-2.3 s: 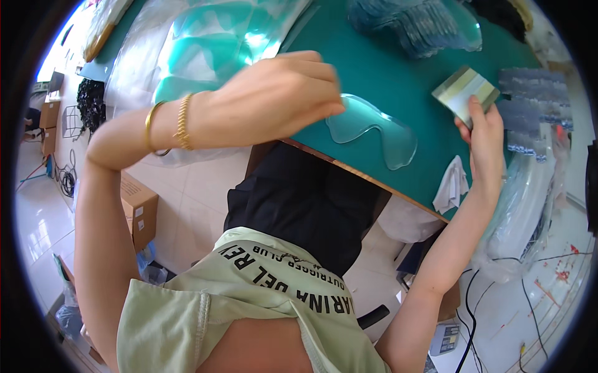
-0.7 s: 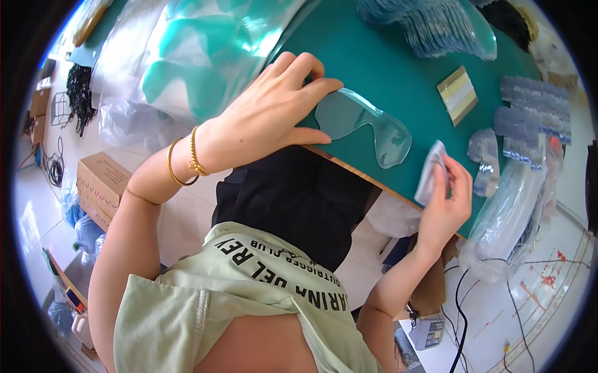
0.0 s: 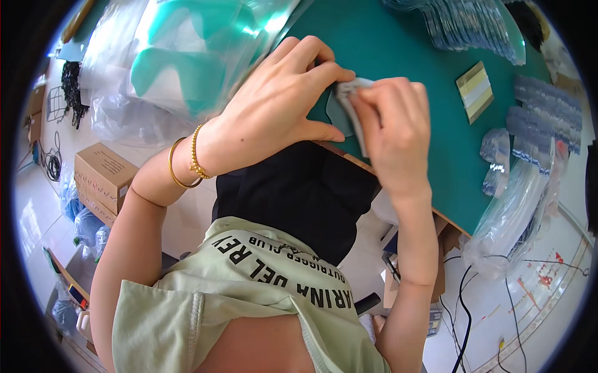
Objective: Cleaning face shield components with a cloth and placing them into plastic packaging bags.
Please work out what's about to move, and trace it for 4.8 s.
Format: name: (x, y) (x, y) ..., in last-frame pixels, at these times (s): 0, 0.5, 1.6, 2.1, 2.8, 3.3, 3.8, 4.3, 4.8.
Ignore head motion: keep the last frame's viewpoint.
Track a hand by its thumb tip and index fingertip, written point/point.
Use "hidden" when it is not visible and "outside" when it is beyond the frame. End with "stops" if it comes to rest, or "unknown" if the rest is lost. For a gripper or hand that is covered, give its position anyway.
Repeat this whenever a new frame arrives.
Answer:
white cleaning cloth: (351, 101) (401, 122) (462, 177) stops
clear goggle lens: (340, 112) (374, 107) (381, 113) stops
goggle-shaped protective film: hidden hidden (137, 40) outside (371, 191) (387, 122) (381, 118) (381, 118) (384, 113)
clear backing sheet with green films: (194, 54) (194, 54) (184, 39) (196, 49) stops
left hand: (326, 130)/(347, 74) (332, 130)/(347, 77) (140, 55)/(155, 39) (143, 61)/(144, 36) (310, 179)/(307, 160) (337, 109)/(344, 81) (336, 104)/(339, 73) (334, 104)/(337, 72) (333, 103)/(337, 68)
right hand: (359, 100)/(367, 99) (403, 120)/(412, 124) (150, 33)/(149, 19) outside (433, 188)/(425, 187) (431, 158)/(422, 164) (425, 155)/(417, 164) (422, 155)/(416, 164) (438, 146)/(434, 172)

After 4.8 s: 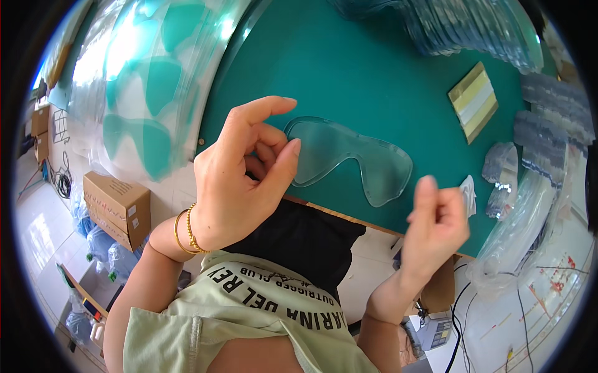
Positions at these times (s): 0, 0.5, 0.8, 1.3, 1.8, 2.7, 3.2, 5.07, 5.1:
white cleaning cloth: (468, 194) (468, 194) (468, 194) (468, 194) (468, 194) (468, 194) (468, 194) (339, 153) (327, 142)
striped squeegee card: (474, 103) (475, 80) (425, 160) (450, 180) (417, 158) (359, 137) (316, 135) (496, 103) (496, 103)
goggle-shaped protective film: (351, 152) (355, 153) (336, 150) (350, 153) (346, 169) (301, 150) hidden hidden hidden
left hand: (291, 145)/(288, 106) (297, 140)/(295, 101) (298, 140)/(297, 102) (292, 137)/(294, 97) (321, 166)/(306, 87) (264, 162)/(270, 119) (256, 168)/(261, 132) (306, 175)/(318, 115) (306, 176)/(320, 116)
right hand: (428, 178)/(424, 207) (460, 79)/(496, 95) (416, 164)/(431, 155) (456, 184)/(458, 168) (414, 157)/(420, 149) (352, 144)/(376, 144) (310, 148)/(338, 141) (367, 171)/(373, 162) (330, 163)/(332, 157)

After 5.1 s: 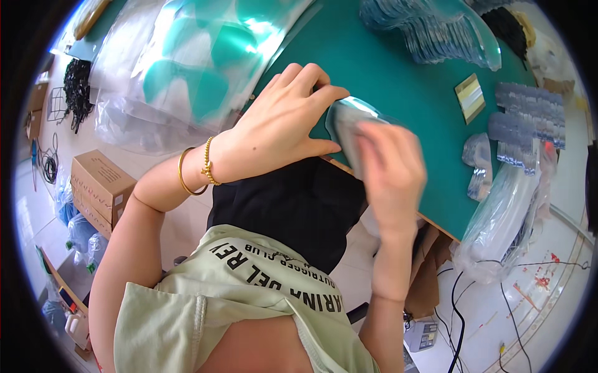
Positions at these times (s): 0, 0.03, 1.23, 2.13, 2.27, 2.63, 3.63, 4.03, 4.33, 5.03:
white cleaning cloth: (348, 132) (339, 121) (431, 183) (449, 191) stops
clear goggle lens: (366, 112) (369, 114) (366, 126) stops
goggle-shaped protective film: hidden hidden hidden (185, 44) (178, 48) (189, 31) (370, 194) (391, 143) (375, 129) (374, 126)
clear backing sheet with green films: (204, 63) (204, 63) (204, 63) (194, 60) (183, 65) (188, 67) (206, 66) stops
left hand: (326, 142)/(342, 93) (325, 143)/(343, 94) (312, 161)/(327, 109) (136, 34)/(149, 28) (147, 35)/(161, 30) (173, 23)/(186, 14) (321, 194)/(325, 171) (340, 135)/(339, 123) (328, 120)/(333, 94) (328, 118)/(332, 87)
right hand: (373, 141)/(379, 133) (345, 134)/(349, 127) (438, 179)/(441, 183) (186, 75)/(200, 16) (180, 65)/(194, 12) (179, 4)/(189, 3) (435, 202)/(425, 185) (435, 169)/(425, 175) (420, 151)/(411, 159) (417, 148)/(410, 159)

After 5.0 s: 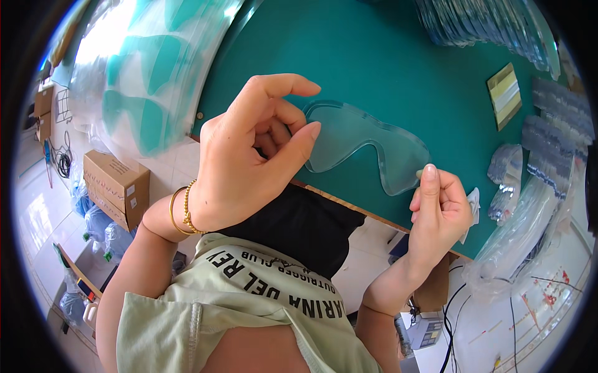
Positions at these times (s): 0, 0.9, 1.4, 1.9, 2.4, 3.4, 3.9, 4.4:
striped squeegee card: (505, 96) (496, 87) (481, 135) (473, 178) (417, 124) (448, 118) (508, 100) (508, 100)
clear goggle lens: (369, 137) (369, 137) (369, 137) (369, 137) (369, 137) (369, 137) (386, 150) (526, 11)
clear goggle lens: hidden hidden hidden hidden hidden hidden (503, 155) (522, 168)
goggle-shaped protective film: (370, 138) (367, 140) (365, 142) (370, 143) (343, 141) (351, 154) hidden hidden
left hand: (303, 130)/(306, 87) (306, 124)/(305, 81) (313, 123)/(313, 78) (314, 122)/(316, 76) (325, 132)/(329, 66) (241, 171)/(255, 139) (351, 137)/(355, 117) unknown
right hand: (431, 165)/(421, 175) (499, 75)/(521, 113) (478, 137)/(478, 137) (475, 184)/(472, 173) (420, 128)/(416, 131) (455, 134)/(443, 130) (517, 170)/(523, 153) (525, 195)/(539, 171)

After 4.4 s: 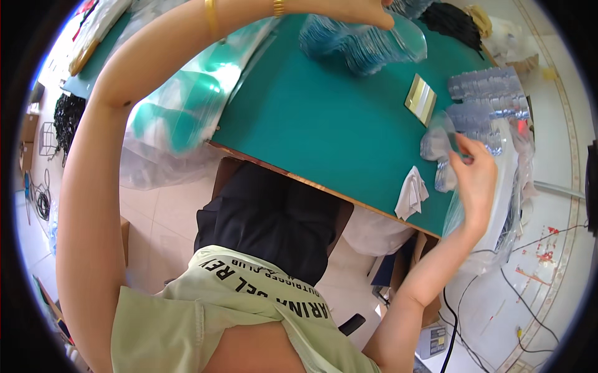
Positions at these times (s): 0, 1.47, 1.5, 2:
white cleaning cloth: (411, 194) (292, 132) (306, 134) (346, 153)
clear goggle lens: (443, 138) (283, 144) (290, 140) (307, 141)
left hand: (381, 17)/(372, 2) (279, 161)/(280, 121) (278, 161)/(279, 121) (284, 163)/(286, 123)
right hand: (453, 155)/(458, 134) (305, 138)/(312, 137) (316, 136)/(323, 137) (353, 149)/(359, 152)

